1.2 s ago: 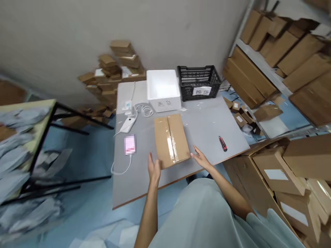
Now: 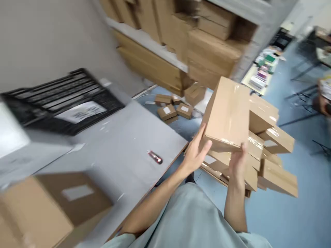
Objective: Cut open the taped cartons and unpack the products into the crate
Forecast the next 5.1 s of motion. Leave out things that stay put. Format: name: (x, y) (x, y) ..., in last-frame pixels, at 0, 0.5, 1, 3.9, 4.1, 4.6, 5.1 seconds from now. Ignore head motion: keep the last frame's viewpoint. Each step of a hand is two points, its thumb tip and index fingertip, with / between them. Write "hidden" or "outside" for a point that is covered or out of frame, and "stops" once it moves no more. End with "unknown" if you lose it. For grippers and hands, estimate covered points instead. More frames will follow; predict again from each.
medium taped cardboard carton: (228, 114) (66, 172) (80, 192) (61, 188) stops
small taped cardboard carton: hidden hidden hidden (122, 160) (115, 167) (118, 162) (118, 162)
long taped carton with white label: (215, 160) (215, 160) (215, 160) (215, 160) (215, 160) (215, 160) (214, 149)
left hand: (210, 140)/(206, 123) (48, 229)/(58, 210) (68, 247)/(67, 231) (91, 163)/(94, 161) (110, 155)/(111, 147) (193, 153)/(191, 142) (200, 144)/(198, 140)

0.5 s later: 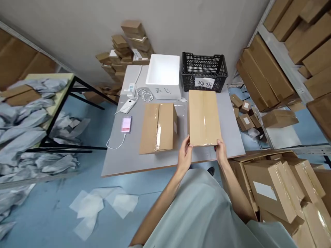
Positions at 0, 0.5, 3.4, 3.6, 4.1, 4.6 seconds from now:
medium taped cardboard carton: (204, 117) (185, 129) (181, 119) stops
long taped carton with white label: (270, 189) (270, 189) (270, 189) (270, 189) (270, 189) (278, 184)
left hand: (192, 142)/(191, 134) (171, 153)/(174, 145) (203, 119)/(204, 118) (216, 123)/(218, 118) (268, 172)/(268, 161) (272, 169)/(267, 163)

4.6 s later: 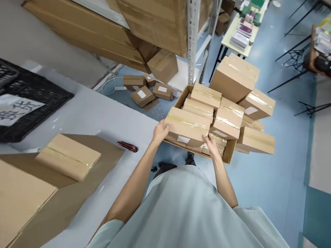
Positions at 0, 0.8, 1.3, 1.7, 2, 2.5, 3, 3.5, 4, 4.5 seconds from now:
medium taped cardboard carton: (23, 203) (23, 203) (23, 203) (23, 203) (17, 195) outside outside stops
small taped cardboard carton: (75, 157) (75, 157) (75, 157) (75, 157) (70, 159) (31, 147) (11, 148) (7, 149) stops
long taped carton with white label: (187, 127) (94, 126) (94, 128) (94, 129) (92, 129) (60, 113) (49, 112) (37, 113) (17, 123) (29, 215)
left hand: (168, 124)/(167, 120) (37, 131)/(39, 119) (52, 144)/(56, 133) outside outside outside outside (41, 133)/(41, 127) outside outside
right hand: (203, 133)/(204, 131) (105, 154)/(113, 137) unknown

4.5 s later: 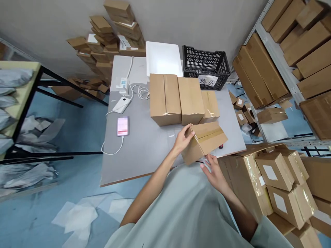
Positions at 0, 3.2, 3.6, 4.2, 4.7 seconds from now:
long taped carton with white label: (204, 141) (174, 146) (174, 145) (176, 143) (174, 146)
left hand: (194, 132)/(192, 125) (162, 160)/(159, 156) (156, 153)/(155, 150) (159, 160)/(159, 156) (151, 156)/(152, 152)
right hand: (201, 164)/(202, 153) (190, 154)/(190, 149) (193, 145)/(194, 147) (193, 153)/(193, 151) (194, 144)/(195, 145)

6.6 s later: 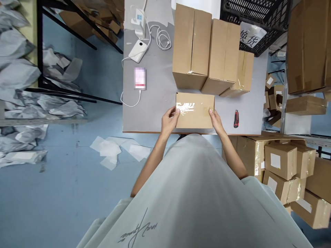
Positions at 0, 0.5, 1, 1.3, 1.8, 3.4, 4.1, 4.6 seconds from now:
long taped carton with white label: (195, 111) (193, 123) (195, 111) (202, 110) (192, 108) (216, 112) (197, 112) (203, 112)
left hand: (179, 108)/(178, 106) (172, 110)/(179, 114) (188, 123)/(181, 116) (179, 112)/(173, 108) (172, 113)/(169, 109) (196, 113)/(196, 115) (174, 116)/(175, 114) unknown
right hand: (210, 109)/(205, 105) (216, 116)/(206, 117) (217, 107)/(212, 105) (221, 108)/(224, 103) (211, 113)/(208, 109) (233, 117)/(240, 107) (213, 113)/(215, 110) (223, 113)/(224, 111)

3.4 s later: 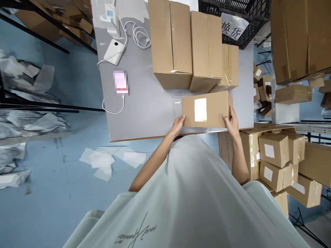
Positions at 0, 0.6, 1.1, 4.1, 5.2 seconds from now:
large taped cardboard carton: (171, 43) (171, 43) (171, 43) (204, 43) (198, 44)
medium taped cardboard carton: (206, 50) (206, 50) (206, 50) (240, 47) (229, 49)
small taped cardboard carton: (229, 67) (229, 67) (229, 67) (263, 54) (249, 59)
long taped carton with white label: (206, 110) (186, 112) (193, 111) (184, 109) (173, 115)
red and black utility knife: (228, 114) (228, 114) (228, 114) (228, 114) (205, 106)
left hand: (185, 113)/(186, 115) (163, 119)/(164, 117) unknown
right hand: (223, 114)/(229, 103) (203, 112)/(205, 108) (213, 111)/(214, 108) (250, 72)/(248, 78) (202, 106)/(204, 110)

